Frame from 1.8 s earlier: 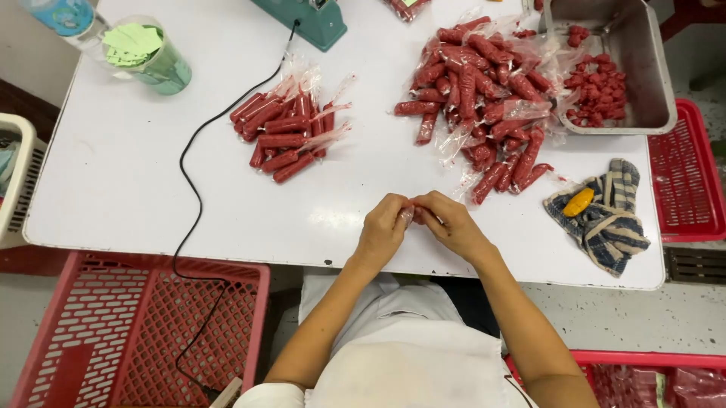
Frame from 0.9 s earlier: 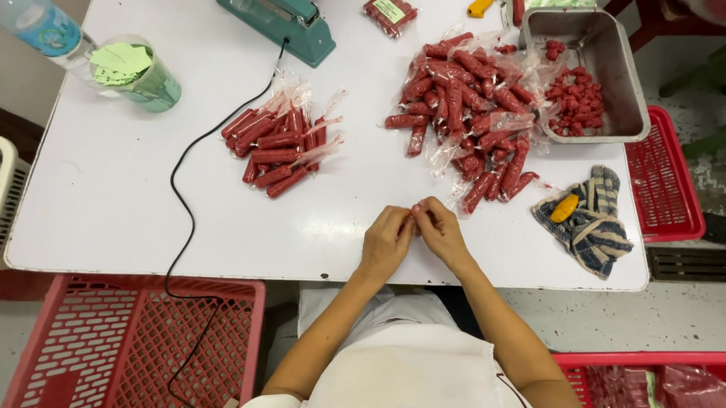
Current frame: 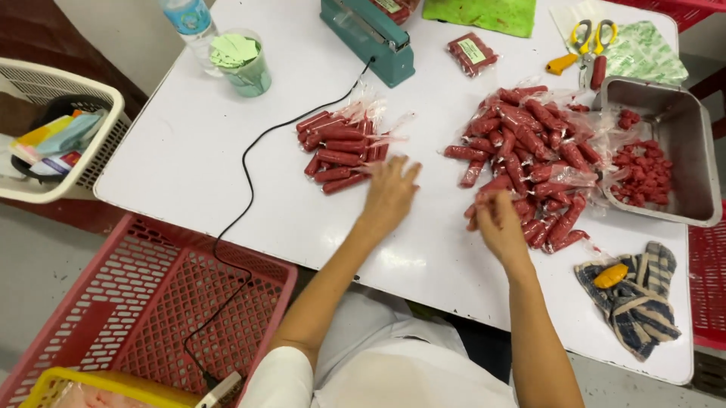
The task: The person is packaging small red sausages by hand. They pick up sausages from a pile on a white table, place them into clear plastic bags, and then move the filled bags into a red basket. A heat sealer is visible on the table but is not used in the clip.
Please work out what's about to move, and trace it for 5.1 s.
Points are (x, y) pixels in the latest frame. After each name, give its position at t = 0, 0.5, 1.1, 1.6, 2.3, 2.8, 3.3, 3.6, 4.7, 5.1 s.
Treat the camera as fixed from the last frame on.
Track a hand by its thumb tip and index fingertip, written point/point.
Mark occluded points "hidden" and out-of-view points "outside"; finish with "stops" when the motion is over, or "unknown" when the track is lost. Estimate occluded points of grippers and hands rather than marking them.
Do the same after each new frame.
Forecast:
red sausage in clear wrap: (490, 193) (448, 266) (446, 249) (460, 280) (442, 228) (488, 283) (527, 307) (490, 303) (511, 285) (433, 222)
left hand: (415, 188)/(419, 166) (473, 237)/(479, 249) (460, 256)/(460, 246) (482, 255)/(489, 273) (432, 243)/(431, 239) (471, 266)/(475, 263) (501, 278)/(500, 278) (474, 270)/(475, 271) (514, 289)/(512, 290) (436, 229)/(436, 227)
right hand: (482, 204)/(482, 201) (485, 221)/(482, 219) (466, 215)/(466, 219) (513, 210)/(508, 213) (436, 248)/(439, 254) (485, 271)/(473, 270) (515, 280)/(514, 270) (491, 275)/(484, 271) (549, 266)/(553, 270) (528, 239)/(523, 240)

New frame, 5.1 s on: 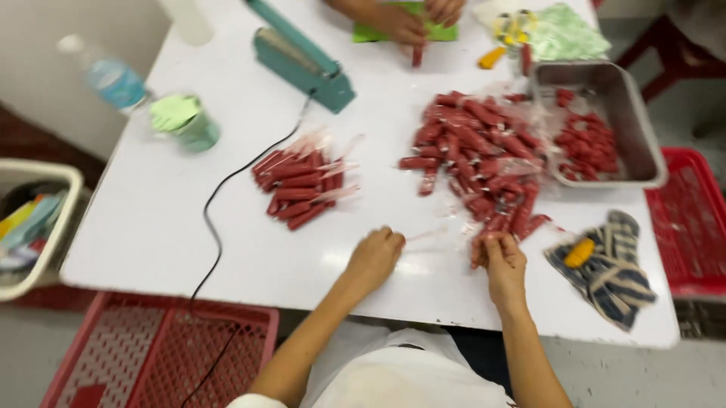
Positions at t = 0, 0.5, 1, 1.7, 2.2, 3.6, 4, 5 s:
teal heat sealer: (304, 66) (304, 66) (304, 66) (305, 61) (250, 81) stops
red sausage in clear wrap: (391, 241) (284, 171) hidden hidden hidden hidden hidden hidden
bunch of wrapped red sausages: hidden (282, 186) (286, 209) (223, 166) (230, 167) (340, 118) (339, 99) (339, 99)
pair of wrapped red sausages: hidden hidden hidden hidden hidden (388, 172) (368, 96) (366, 105)
left hand: (400, 246)/(400, 243) (303, 172)/(293, 160) (318, 200)/(302, 177) (240, 169)/(222, 166) (248, 172)/(235, 164) (311, 86)/(334, 101) (294, 99)/(291, 95) (342, 190)/(321, 173)
right hand: (490, 236)/(486, 238) (327, 221)/(337, 204) (358, 187)/(362, 181) (330, 102)/(351, 74) (273, 129)/(264, 113) (390, 173)/(395, 166) (371, 99)/(382, 94) (331, 186)/(343, 161)

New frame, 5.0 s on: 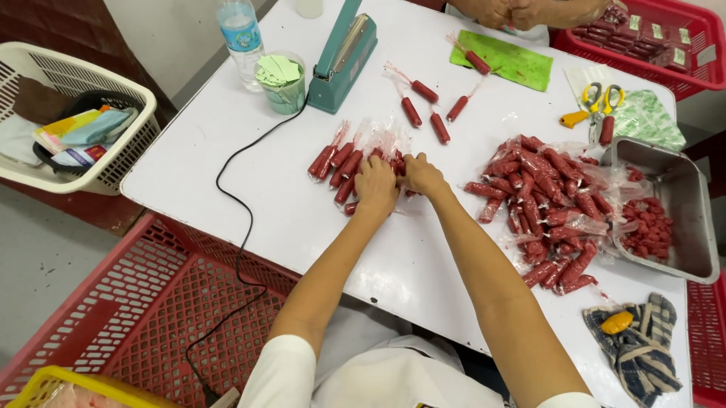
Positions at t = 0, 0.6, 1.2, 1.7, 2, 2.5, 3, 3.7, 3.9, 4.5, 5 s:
bunch of wrapped red sausages: (402, 172) (423, 198) (416, 205) (459, 229) (447, 233) (345, 236) (172, 298) (174, 281) (181, 279) (201, 272) (201, 272)
small bunch of red sausages: hidden hidden (374, 215) (372, 209) (383, 206) (363, 212) (347, 216) (397, 235) (411, 227) (413, 228) (432, 192)
left hand: (396, 189)/(383, 167) (401, 187)/(396, 165) (364, 229)/(365, 202) (364, 223)/(359, 204) (400, 216)/(381, 193) (360, 226)/(340, 214) (184, 289)/(160, 291) (199, 269)/(175, 272) (187, 238)/(154, 234) (388, 183)/(380, 155) (396, 196)/(395, 166)
right hand: (390, 182)/(406, 163) (433, 210)/(424, 200) (408, 221)/(418, 208) (478, 229)/(452, 213) (465, 240)/(447, 208) (357, 261)/(357, 225) (367, 230)/(343, 209) (384, 251)/(391, 224) (397, 238)/(407, 214) (398, 239)/(410, 214) (418, 201)/(432, 181)

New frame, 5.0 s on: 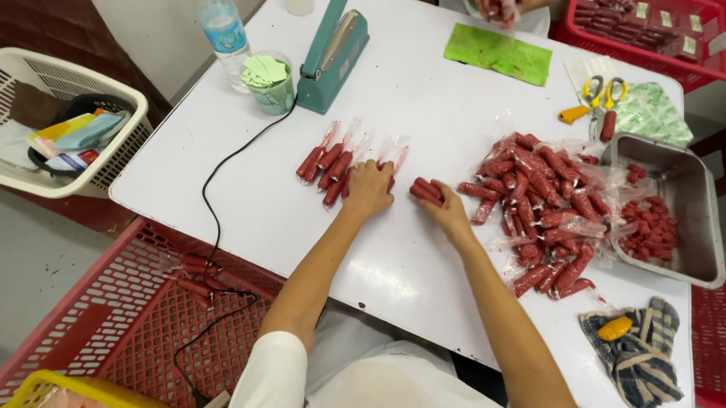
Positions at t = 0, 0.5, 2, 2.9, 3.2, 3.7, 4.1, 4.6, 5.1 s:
small bunch of red sausages: (428, 192) (434, 126) (429, 118) stops
bunch of wrapped red sausages: (339, 178) (337, 159) (333, 176) (379, 208) (376, 208) (310, 242) (185, 280) (163, 272) (163, 272)
left hand: (389, 196)/(389, 165) (348, 179)/(343, 174) (331, 156)/(322, 148) (337, 192)/(338, 172) (348, 198)/(345, 180) (302, 218)/(319, 215) (136, 275)/(171, 254) (154, 259)/(119, 262) (335, 165)/(322, 136)
right hand: (412, 202)/(426, 180) (428, 133)/(452, 112) (325, 190)/(332, 155) (390, 217)/(391, 205) (391, 211)/(392, 202) (306, 246)/(288, 233) (266, 272)/(252, 264) (314, 246)/(307, 244) (334, 266)/(327, 263)

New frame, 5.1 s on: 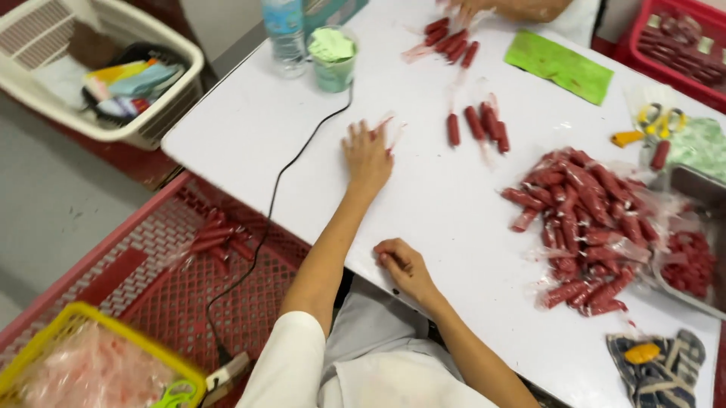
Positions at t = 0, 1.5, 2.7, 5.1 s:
large heap of wrapped sausages: (581, 224) (581, 224) (575, 205) (520, 158)
pair of wrapped red sausages: (371, 144) (201, 198) hidden hidden
left hand: (389, 157)/(381, 126) (226, 199)/(195, 186) (637, 211)/(624, 199) (227, 289)/(220, 276)
right hand: (381, 256)/(374, 252) (388, 257)/(383, 254) (600, 223)/(618, 223) unknown

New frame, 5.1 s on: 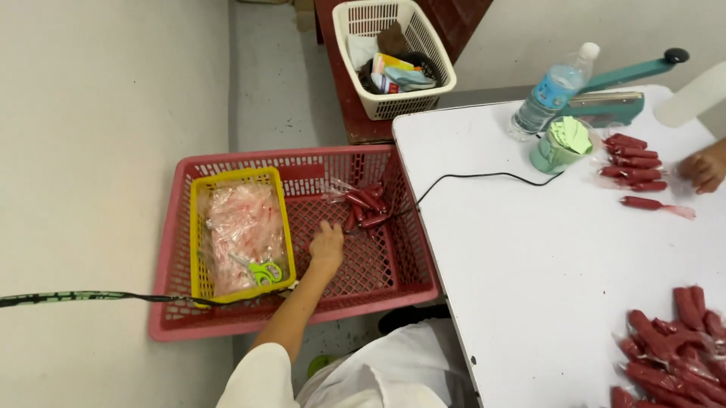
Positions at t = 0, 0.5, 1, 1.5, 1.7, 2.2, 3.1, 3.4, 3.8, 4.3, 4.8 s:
white power strip with black cord: hidden (347, 252) (241, 186) (261, 212) (261, 212) hidden hidden hidden hidden hidden hidden
red sausage in clear wrap: hidden hidden hidden hidden hidden (653, 398) outside outside outside outside outside
left hand: (333, 247)/(337, 234) (350, 201)/(349, 205) (284, 149)/(284, 148) (397, 191)/(391, 175) (402, 183)/(409, 170) (652, 407)/(663, 398) outside outside outside outside outside

